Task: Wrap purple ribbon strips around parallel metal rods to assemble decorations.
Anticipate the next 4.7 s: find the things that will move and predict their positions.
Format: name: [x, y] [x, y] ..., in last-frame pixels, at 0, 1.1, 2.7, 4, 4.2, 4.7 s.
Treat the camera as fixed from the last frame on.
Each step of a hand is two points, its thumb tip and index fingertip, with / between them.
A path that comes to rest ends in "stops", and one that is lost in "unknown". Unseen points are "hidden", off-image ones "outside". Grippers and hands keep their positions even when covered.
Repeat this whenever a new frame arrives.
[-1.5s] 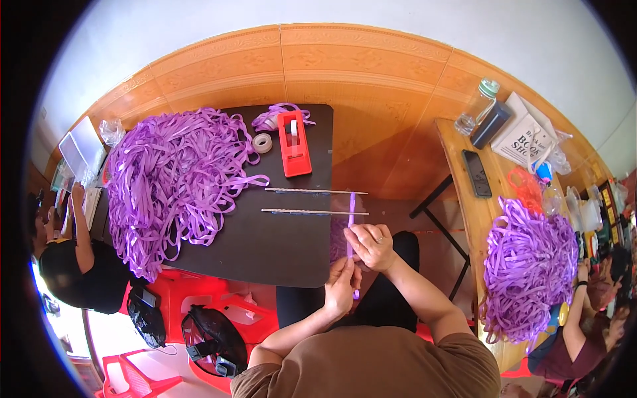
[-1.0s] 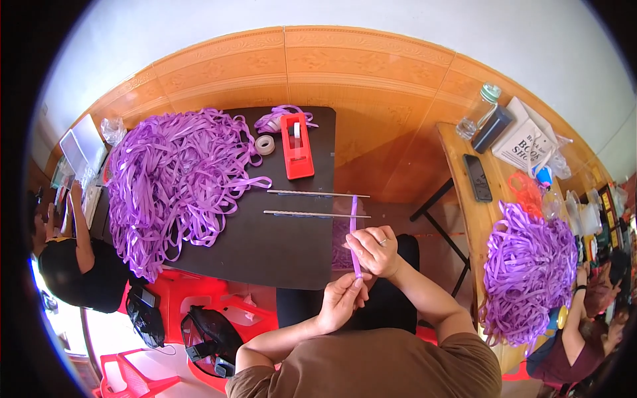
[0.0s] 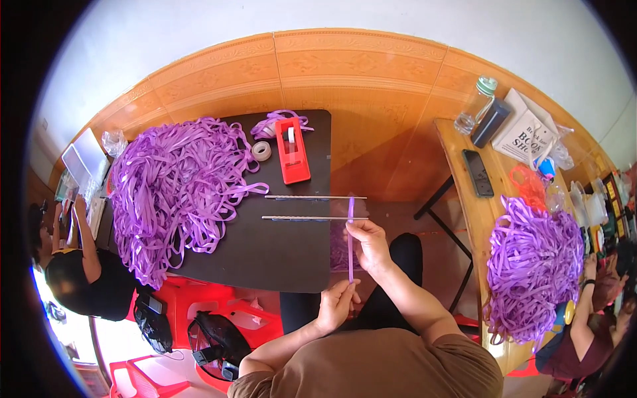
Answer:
purple ribbon strip: [350, 239] [347, 208] [349, 227] [351, 230] [352, 235] [354, 200]
left hand: [351, 286]/[358, 283] [345, 329]/[374, 312] [350, 255]/[357, 254] [350, 277]/[352, 281] [350, 282]/[354, 285] [357, 260]/[355, 246]
right hand: [349, 226]/[350, 225] [361, 195]/[360, 197] [361, 258]/[358, 261] [354, 263]/[352, 259] [354, 264]/[352, 258] [359, 189]/[356, 186]

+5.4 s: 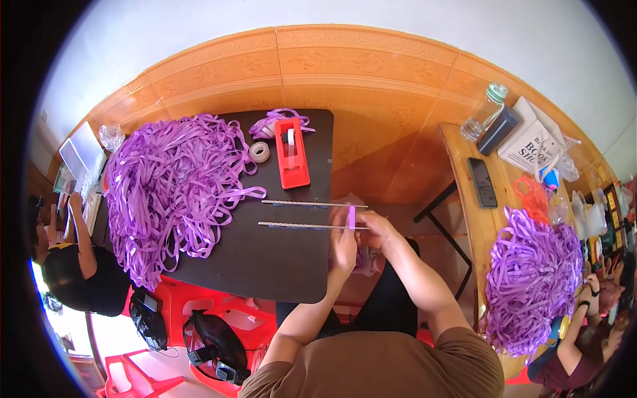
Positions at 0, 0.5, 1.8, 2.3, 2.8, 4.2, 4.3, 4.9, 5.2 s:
piece of clear tape: hidden hidden hidden hidden hidden [341, 196] [345, 200] [353, 216] [352, 216]
left hand: [350, 219]/[346, 206] [351, 228]/[356, 218] [334, 231]/[352, 228] [323, 225]/[354, 225] stops
right hand: [350, 218]/[348, 220] [361, 233]/[353, 229] [352, 234]/[348, 237] [376, 219]/[372, 217] [296, 156]/[301, 163] [346, 195]/[351, 201] [353, 199]/[359, 206] [355, 215]/[360, 220] [351, 216]/[364, 219]

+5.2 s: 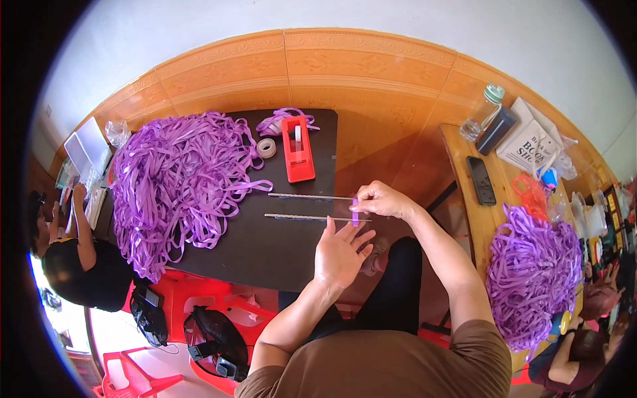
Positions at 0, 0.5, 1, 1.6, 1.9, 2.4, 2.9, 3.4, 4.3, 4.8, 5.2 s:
left hand: [327, 219]/[362, 220] [328, 219]/[359, 221] [328, 218]/[362, 220] [326, 219]/[362, 220] [327, 219]/[362, 220] [329, 220]/[362, 221] [329, 220]/[363, 221] [328, 218]/[363, 219] [328, 219]/[363, 220] [329, 220]/[362, 222] [344, 226]/[358, 221]
right hand: [354, 210]/[367, 214] [355, 214]/[366, 216] [377, 179]/[372, 191] [387, 180]/[359, 189] [370, 208]/[367, 194] [352, 215]/[347, 199] [348, 208]/[340, 197] [374, 187]/[354, 189] [359, 206]/[358, 188] [353, 218]/[341, 208] [358, 197]/[353, 192]

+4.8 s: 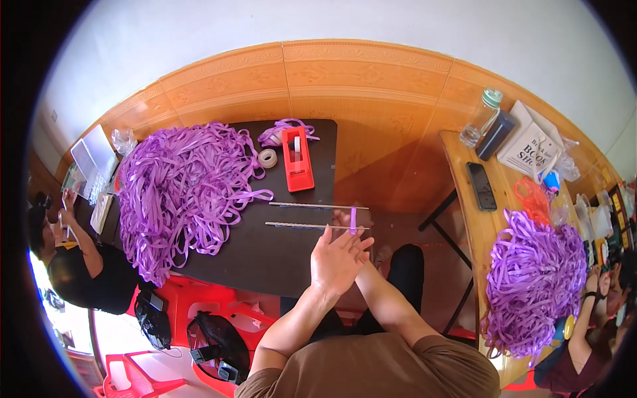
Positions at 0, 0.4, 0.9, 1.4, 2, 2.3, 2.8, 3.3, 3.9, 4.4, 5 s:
purple ribbon strip: [353, 220] [353, 220] [372, 222] hidden hidden hidden hidden hidden hidden hidden hidden
purple ribbon strip: [260, 195] [260, 195] [260, 195] [260, 195] [263, 161] [261, 182] [343, 254] [385, 251] [385, 256] [359, 214] [352, 220]
left hand: [326, 228]/[360, 229] [342, 233]/[356, 228] [361, 234]/[374, 233] [291, 240]/[294, 236] [258, 169]/[260, 165] [261, 137]/[272, 136] [295, 313]/[326, 285] [377, 256]/[384, 251] [378, 260]/[383, 260] [359, 229]/[360, 224] [353, 238]/[355, 234]
right hand: [353, 226]/[341, 216] [357, 205]/[352, 200] [371, 206]/[370, 205] [373, 242]/[374, 236] [386, 255]/[385, 251] [331, 250]/[336, 206] [389, 249]/[385, 245] [390, 256]/[384, 247] [396, 239]/[391, 233] [367, 202]/[363, 192] [350, 205]/[347, 197]

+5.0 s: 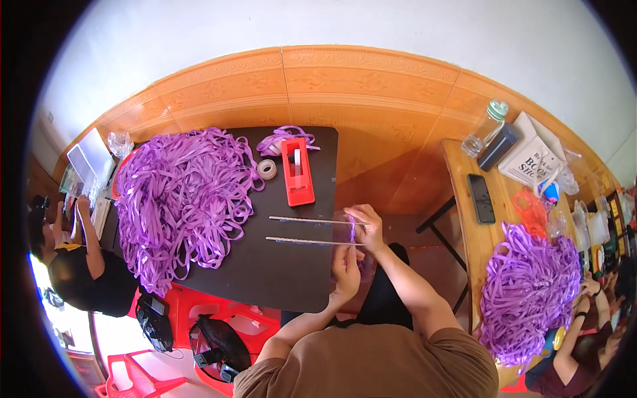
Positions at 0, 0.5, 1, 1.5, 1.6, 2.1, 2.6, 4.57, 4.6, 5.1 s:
purple ribbon strip: [352, 233] [350, 235] [350, 243] [351, 265] [351, 266] [349, 261] [351, 261] [352, 231] [353, 231] [351, 262]
left hand: [353, 250]/[355, 246] [351, 253]/[352, 249] [353, 265]/[354, 262] [351, 284]/[359, 284] [352, 282]/[360, 282] [342, 298]/[351, 302] [347, 300]/[356, 303] [354, 239]/[355, 235] [354, 239]/[355, 235] [350, 276]/[348, 263]
right hand: [350, 217]/[348, 210] [343, 214]/[342, 211] [348, 276]/[344, 273] [350, 308]/[340, 307] [346, 309]/[340, 309] [350, 288]/[346, 286] [346, 300]/[345, 301] [353, 308]/[352, 308] [353, 308]/[351, 307] [347, 329]/[347, 325]

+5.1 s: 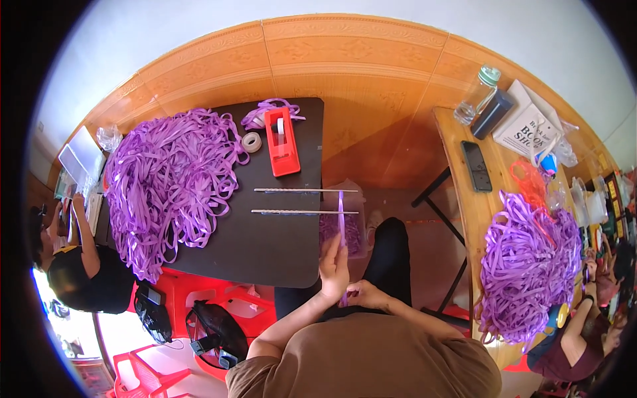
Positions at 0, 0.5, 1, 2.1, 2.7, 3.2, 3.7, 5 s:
purple ribbon strip: [342, 234] [343, 241] [341, 232] [342, 231] [329, 201] [327, 177] [339, 187] [343, 222]
left hand: [342, 249]/[339, 235] [344, 255]/[350, 248] [341, 254]/[349, 251] [344, 263]/[355, 271] [287, 245]/[317, 238] [359, 261]/[367, 257] [342, 206]/[337, 193] [345, 267]/[346, 263]
right hand: [342, 306]/[342, 302] [342, 304]/[342, 300] [371, 236]/[368, 227] [343, 251]/[339, 236] [348, 195]/[344, 193] [336, 175]/[338, 182] [343, 195]/[339, 199] [341, 249]/[342, 253]

